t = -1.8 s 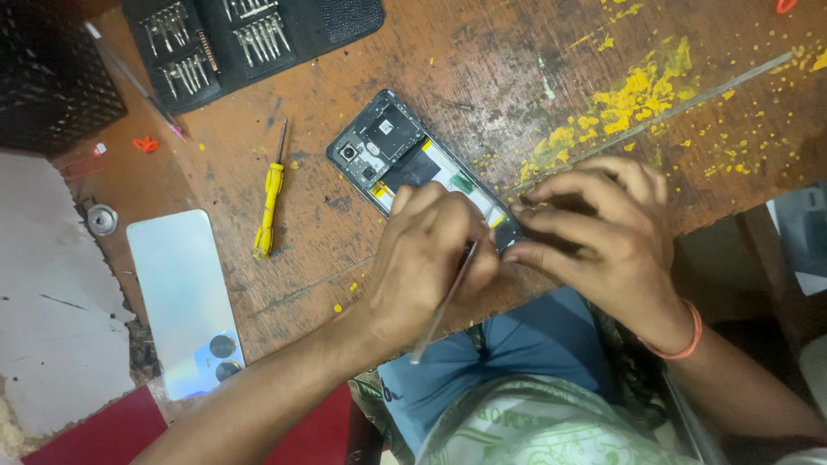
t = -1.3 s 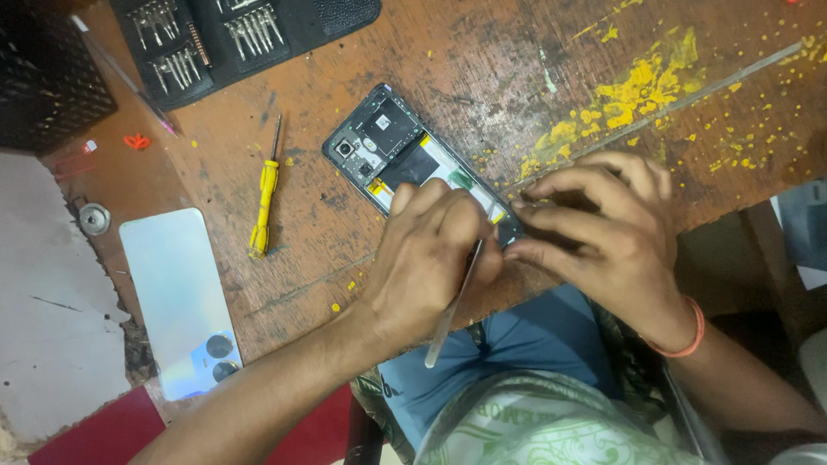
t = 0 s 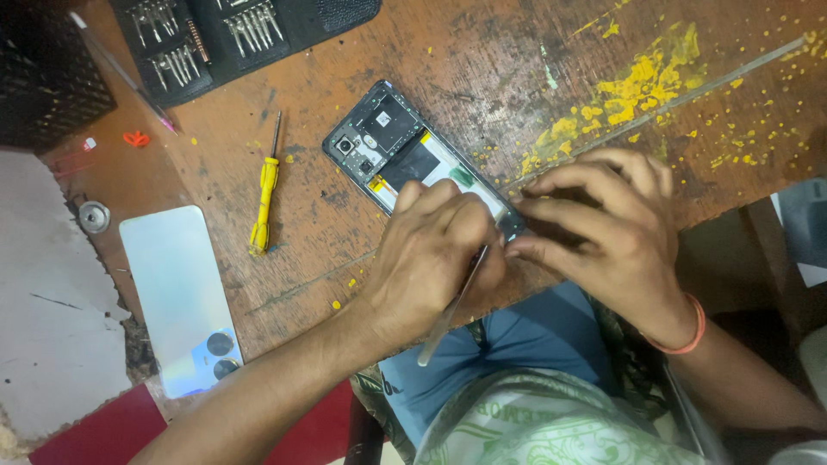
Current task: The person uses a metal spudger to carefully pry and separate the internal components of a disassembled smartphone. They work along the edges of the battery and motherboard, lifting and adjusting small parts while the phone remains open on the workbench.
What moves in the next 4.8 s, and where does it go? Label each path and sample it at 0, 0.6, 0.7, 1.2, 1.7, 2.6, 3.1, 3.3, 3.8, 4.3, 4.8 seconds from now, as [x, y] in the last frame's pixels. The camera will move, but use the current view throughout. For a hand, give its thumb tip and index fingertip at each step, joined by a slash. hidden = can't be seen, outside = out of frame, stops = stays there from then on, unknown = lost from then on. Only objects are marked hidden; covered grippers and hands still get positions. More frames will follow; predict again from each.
open smartphone with exposed battery: [423, 177] [422, 182] [421, 183] [420, 184] [422, 185] [409, 184] [393, 185] [388, 189] stops
metal tweezers: [457, 292] [408, 256] [412, 257] [410, 260] [428, 271] [428, 252] [447, 222] [436, 220] [441, 221] [449, 225] [446, 230]
left hand: [498, 247]/[481, 239] [465, 212]/[439, 210] [468, 217]/[444, 213] [471, 221]/[445, 212] [480, 232]/[453, 218] [461, 203]/[440, 194] [478, 185]/[464, 172] [472, 179]/[453, 171] [479, 181]/[461, 163] [483, 189]/[466, 175] [488, 187]/[465, 175]
right hand: [515, 253]/[521, 202] [548, 231]/[519, 207] [544, 233]/[524, 211] [536, 238]/[496, 198] [527, 238]/[543, 222] [513, 233]/[476, 129] [499, 142]/[467, 128] [503, 145]/[482, 128] [503, 146]/[497, 130] stops

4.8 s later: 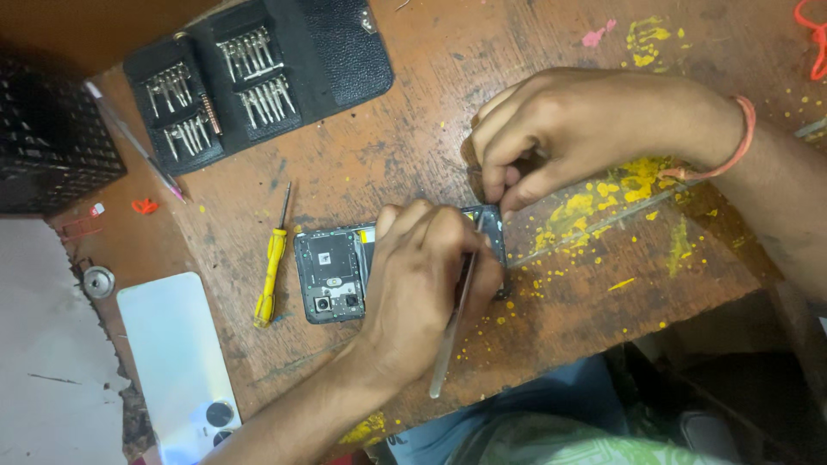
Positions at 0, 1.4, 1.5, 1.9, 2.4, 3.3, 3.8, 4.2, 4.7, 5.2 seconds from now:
left hand: [499, 261]/[478, 252] [500, 268]/[482, 259] [493, 261]/[478, 254] [491, 262]/[473, 255] [491, 275]/[474, 263] [498, 265]/[475, 263] [499, 279]/[485, 272] [499, 267]/[484, 257] stops

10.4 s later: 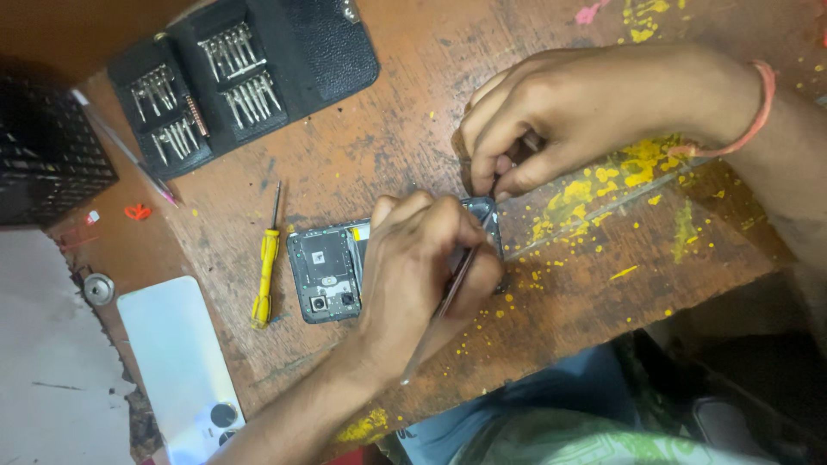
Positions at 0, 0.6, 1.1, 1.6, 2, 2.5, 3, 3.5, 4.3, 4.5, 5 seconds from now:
metal tweezers: [447, 298] [448, 297] [441, 298] [446, 298] [447, 300] [443, 295] [443, 300] [433, 299] [440, 304] [430, 288] [381, 278]
left hand: [488, 256]/[470, 249] [483, 250]/[473, 246] [487, 259]/[471, 254] [483, 256]/[472, 249] [485, 261]/[473, 259] [485, 248]/[467, 240] [483, 256]/[469, 257] [483, 252]/[464, 248] [483, 252]/[469, 254] [465, 245]/[455, 243] [434, 214]/[402, 219]
right hand: [514, 200]/[492, 198] [503, 209]/[486, 199] [512, 201]/[493, 201] [510, 202]/[484, 196] [512, 203]/[486, 199] [509, 203]/[486, 199] [512, 201]/[493, 195] [509, 207]/[492, 205] [508, 207]/[490, 203] [517, 215]/[488, 201] [488, 212]/[493, 190]

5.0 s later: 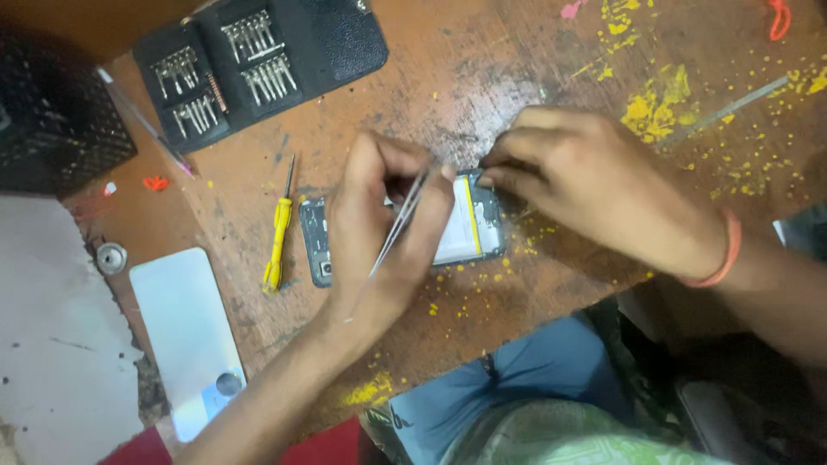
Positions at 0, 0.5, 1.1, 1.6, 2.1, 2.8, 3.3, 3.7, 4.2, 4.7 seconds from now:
open smartphone with exposed battery: [402, 227] [408, 225] [413, 224] [412, 226] [413, 226] [413, 226] [417, 221] [417, 244] stops
metal tweezers: [393, 236] [425, 237] [424, 238] [429, 238] [429, 239] [428, 240] [419, 267] [436, 238] [429, 242] [432, 249]
left hand: [442, 179]/[413, 183] [422, 215]/[419, 200] [435, 209]/[427, 190] [430, 213]/[425, 201] [435, 216]/[429, 194] [437, 218]/[431, 190] [456, 216]/[444, 190] [475, 197]/[461, 185] [461, 192]/[442, 190] [460, 216]/[449, 197]
right hand: [492, 185]/[498, 165] [519, 179]/[515, 159] [496, 184]/[520, 159] [492, 164]/[506, 158] [497, 171]/[504, 157] [515, 213]/[524, 212] [522, 265]/[495, 150] [530, 236]/[455, 158] [543, 235]/[455, 153] [541, 236]/[455, 157]

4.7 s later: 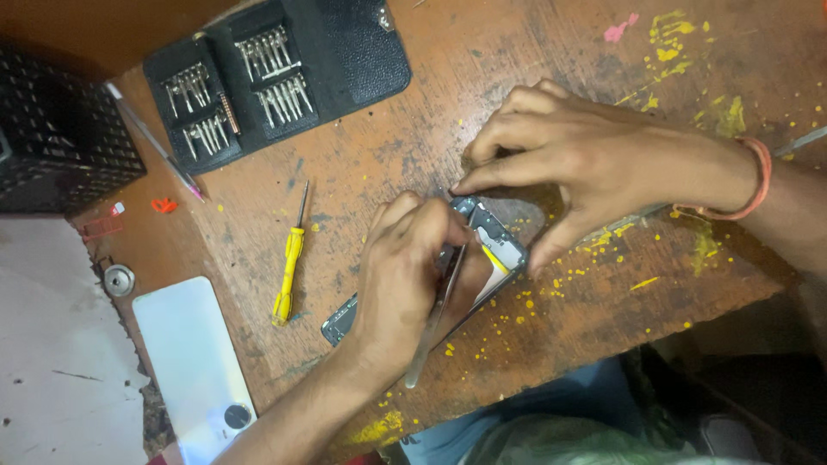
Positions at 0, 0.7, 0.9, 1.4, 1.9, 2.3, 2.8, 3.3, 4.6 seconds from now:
left hand: [473, 259]/[463, 243] [479, 255]/[455, 250] [474, 248]/[457, 239] [484, 259]/[459, 252] [480, 244]/[459, 240] [480, 251]/[460, 244] [482, 243]/[461, 241] [481, 247]/[463, 242] [481, 254]/[464, 246]

